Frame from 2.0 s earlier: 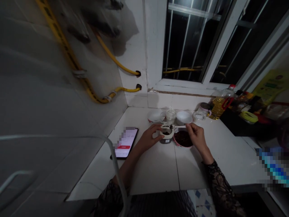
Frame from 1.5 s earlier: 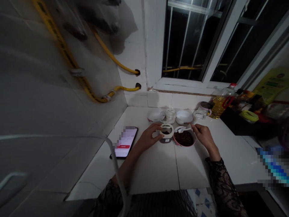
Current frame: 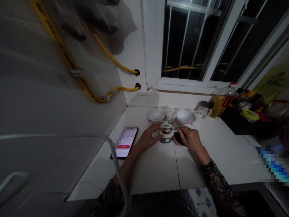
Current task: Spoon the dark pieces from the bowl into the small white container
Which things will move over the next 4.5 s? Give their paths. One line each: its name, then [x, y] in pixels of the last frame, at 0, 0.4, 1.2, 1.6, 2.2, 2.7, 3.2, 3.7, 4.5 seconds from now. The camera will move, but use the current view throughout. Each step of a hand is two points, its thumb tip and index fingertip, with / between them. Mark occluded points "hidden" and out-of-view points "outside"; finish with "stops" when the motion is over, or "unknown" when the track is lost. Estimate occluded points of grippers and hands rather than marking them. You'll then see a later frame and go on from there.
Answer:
small white plastic spoon: [172, 131] [187, 134] [185, 133] [185, 133] [174, 129] [186, 131] [184, 133] [184, 133] [179, 126]
right hand: [177, 129]/[179, 135] [191, 127]/[198, 136] [191, 127]/[196, 135] [190, 128]/[195, 135] [182, 127]/[182, 134] [191, 126]/[195, 135] [190, 126]/[196, 135] [190, 126]/[196, 135] [186, 123]/[188, 133]

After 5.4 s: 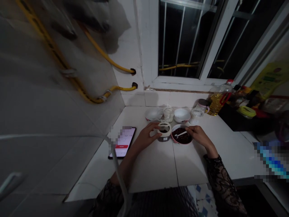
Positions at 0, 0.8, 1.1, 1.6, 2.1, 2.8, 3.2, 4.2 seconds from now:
small white plastic spoon: [181, 134] [183, 129] [180, 126] [176, 125] [181, 134] [183, 132] [182, 133] [180, 128]
right hand: [184, 128]/[190, 136] [188, 125]/[192, 132] [186, 120]/[190, 129] [184, 123]/[184, 131] [183, 129]/[186, 137] [187, 126]/[194, 133] [186, 126]/[193, 134] [185, 122]/[191, 131]

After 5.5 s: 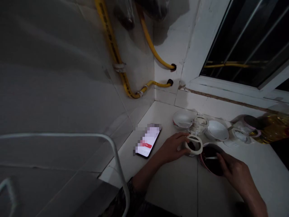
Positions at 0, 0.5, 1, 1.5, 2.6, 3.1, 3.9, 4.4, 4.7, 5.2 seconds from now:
small white plastic spoon: [211, 158] [214, 156] [216, 155] [218, 154] [215, 147] [201, 147] [215, 153] [217, 152] [217, 152] [218, 147]
right hand: [219, 156]/[217, 160] [223, 153]/[227, 165] [225, 151]/[230, 164] [228, 151]/[232, 163] [227, 143]/[230, 159] [212, 150]/[208, 154] [225, 149]/[226, 162] [229, 148]/[235, 164] [229, 148]/[233, 163] [233, 146]/[235, 162]

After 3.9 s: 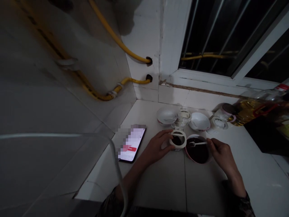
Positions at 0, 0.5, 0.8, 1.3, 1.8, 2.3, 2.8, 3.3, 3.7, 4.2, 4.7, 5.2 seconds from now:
small white plastic spoon: [198, 143] [200, 143] [200, 142] [200, 138] [196, 138] [197, 145] [199, 144] [199, 137] [191, 139] [200, 147] [200, 146] [198, 141]
right hand: [206, 139]/[209, 149] [210, 137]/[215, 150] [210, 137]/[214, 150] [213, 135]/[215, 148] [208, 139]/[204, 144] [203, 139]/[206, 150] [209, 138]/[212, 150] [212, 135]/[213, 147] [202, 140]/[199, 144] [208, 141]/[212, 152] [210, 140]/[215, 152] [209, 136]/[212, 149]

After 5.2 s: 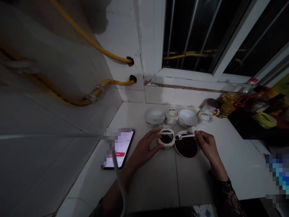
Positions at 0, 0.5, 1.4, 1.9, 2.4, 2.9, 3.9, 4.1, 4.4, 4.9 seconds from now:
small white plastic spoon: [185, 136] [181, 136] [188, 140] [189, 140] [184, 136] [186, 133] [187, 146] [189, 145] [190, 143] [190, 138]
right hand: [195, 131]/[198, 142] [191, 135]/[190, 142] [196, 133]/[201, 144] [197, 133]/[202, 144] [192, 130]/[195, 141] [195, 126]/[196, 138] [190, 139]/[195, 149] [194, 137]/[201, 147] [197, 134]/[203, 145] [199, 130]/[202, 142]

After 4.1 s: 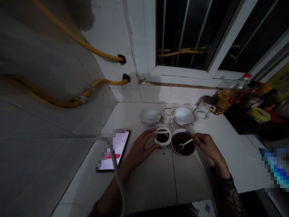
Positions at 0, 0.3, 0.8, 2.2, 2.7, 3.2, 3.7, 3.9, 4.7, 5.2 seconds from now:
small white plastic spoon: [186, 143] [186, 141] [186, 136] [184, 140] [186, 138] [182, 132] [181, 133] [189, 136] [184, 139] [185, 138]
right hand: [190, 134]/[198, 145] [193, 132]/[200, 142] [194, 128]/[199, 140] [191, 131]/[197, 142] [193, 130]/[197, 141] [192, 126]/[194, 138] [191, 131]/[189, 138] [196, 130]/[199, 140] [191, 132]/[195, 142] [192, 131]/[197, 142]

